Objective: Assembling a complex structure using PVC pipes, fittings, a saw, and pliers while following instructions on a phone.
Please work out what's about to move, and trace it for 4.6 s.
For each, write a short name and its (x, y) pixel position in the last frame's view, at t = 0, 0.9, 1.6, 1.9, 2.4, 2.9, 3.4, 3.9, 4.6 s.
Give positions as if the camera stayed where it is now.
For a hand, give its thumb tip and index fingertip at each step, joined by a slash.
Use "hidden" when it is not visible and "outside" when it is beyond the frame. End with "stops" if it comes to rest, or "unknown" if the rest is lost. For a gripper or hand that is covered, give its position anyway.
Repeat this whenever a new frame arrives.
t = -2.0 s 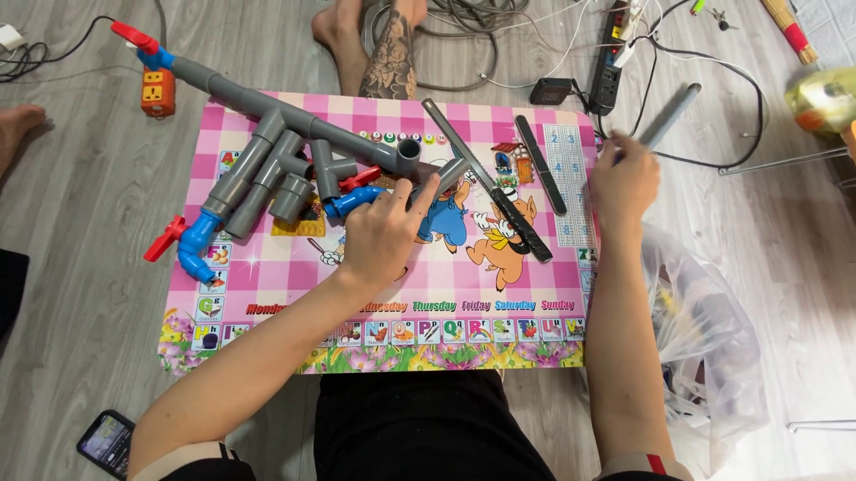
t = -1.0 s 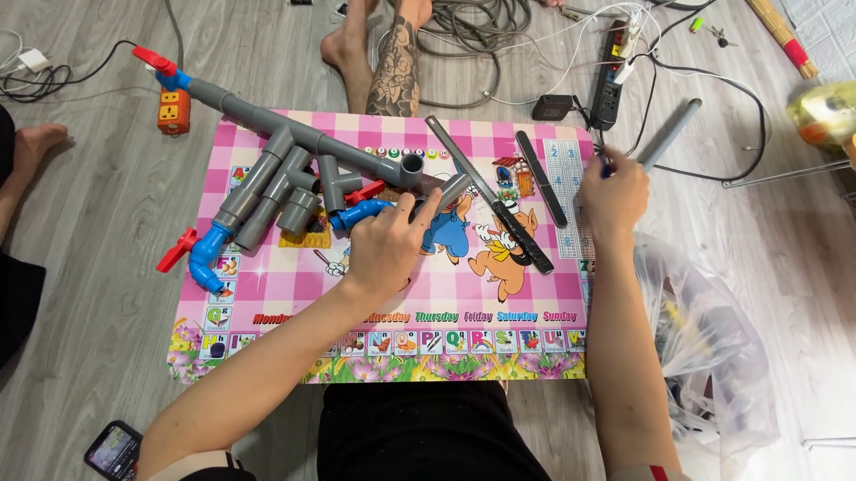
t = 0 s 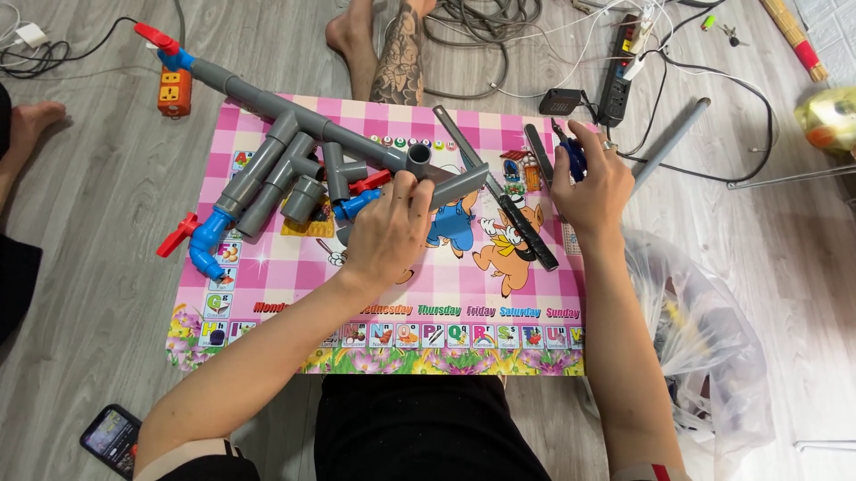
short grey PVC pipe: (415, 203) (410, 184) (405, 188) (398, 190) (403, 186) (407, 186) (404, 197) (402, 197) (405, 180)
blue-handled cutting pliers: (572, 151) (523, 182) (513, 185) (508, 191) (511, 191) (526, 179) (543, 163) (546, 155) (511, 185)
left hand: (423, 202)/(427, 181) (418, 203)/(426, 161) (420, 188)/(423, 161) (417, 191)/(427, 164) (411, 189)/(425, 164) (428, 189)/(422, 157) (428, 196)/(422, 166) (426, 195)/(415, 166) (427, 182)/(418, 154)
right hand: (561, 148)/(569, 124) (516, 177)/(516, 150) (503, 183)/(503, 154) (500, 189)/(496, 160) (500, 189)/(498, 162) (518, 175)/(520, 152) (535, 167)/(545, 143) (538, 161)/(552, 145) (501, 180)/(507, 155)

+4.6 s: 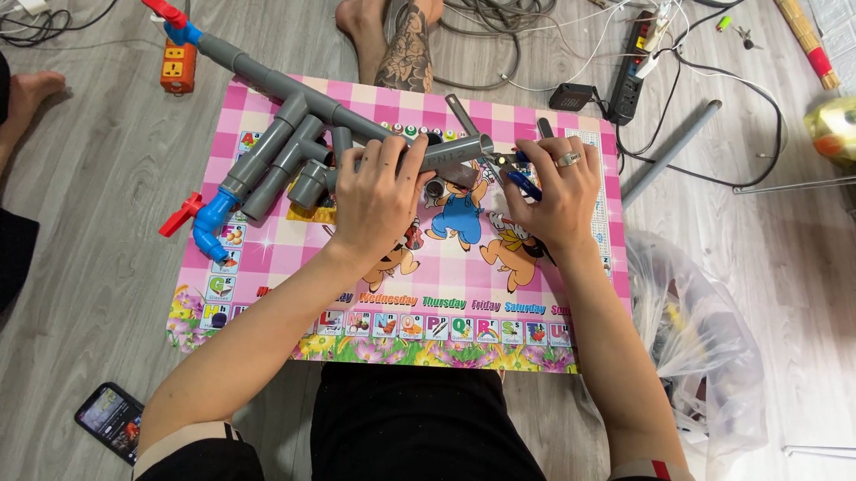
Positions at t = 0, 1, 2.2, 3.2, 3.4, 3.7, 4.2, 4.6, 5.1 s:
short grey PVC pipe: (411, 162) (405, 162) (409, 153) (402, 152) (403, 154) (398, 143) (399, 147) stops
blue-handled cutting pliers: (519, 172) (511, 178) (503, 200) (559, 165) (559, 162) (524, 184) (506, 186) (506, 189) (512, 191)
left hand: (434, 165)/(425, 136) (420, 160)/(424, 141) (401, 150)/(431, 135) (411, 158)/(427, 136) (409, 158)/(428, 138) (397, 154)/(417, 131) (391, 158)/(418, 134) (396, 157)/(421, 136) (404, 158)/(422, 137)
right hand: (509, 167)/(517, 140) (495, 170)/(504, 144) (488, 196)/(485, 172) (545, 163)/(564, 149) (543, 157)/(563, 141) (505, 185)/(514, 151) (492, 190)/(496, 155) (487, 190)/(496, 162) (491, 194)/(501, 167)

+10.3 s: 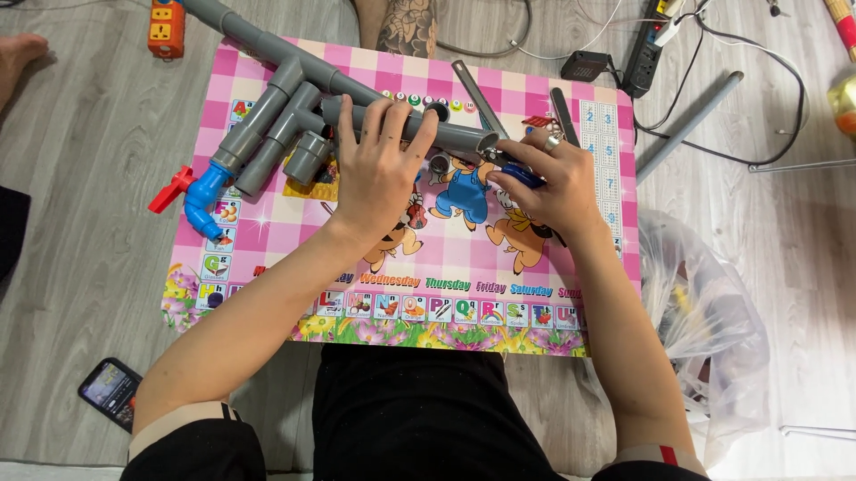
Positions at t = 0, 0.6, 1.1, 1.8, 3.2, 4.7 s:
short grey PVC pipe: (411, 128) (410, 129) (418, 135) (431, 185) stops
blue-handled cutting pliers: (516, 167) (516, 169) (525, 162) (561, 131) (485, 167) (501, 158)
left hand: (409, 129)/(435, 113) (406, 129)/(435, 114) (427, 134)/(437, 115) (458, 187)/(462, 159) (447, 160)/(455, 155) (420, 137)/(432, 126)
right hand: (492, 168)/(498, 146) (493, 170)/(497, 149) (503, 159)/(506, 138) (537, 124)/(558, 109) (463, 166)/(466, 134) (485, 155)/(491, 126)

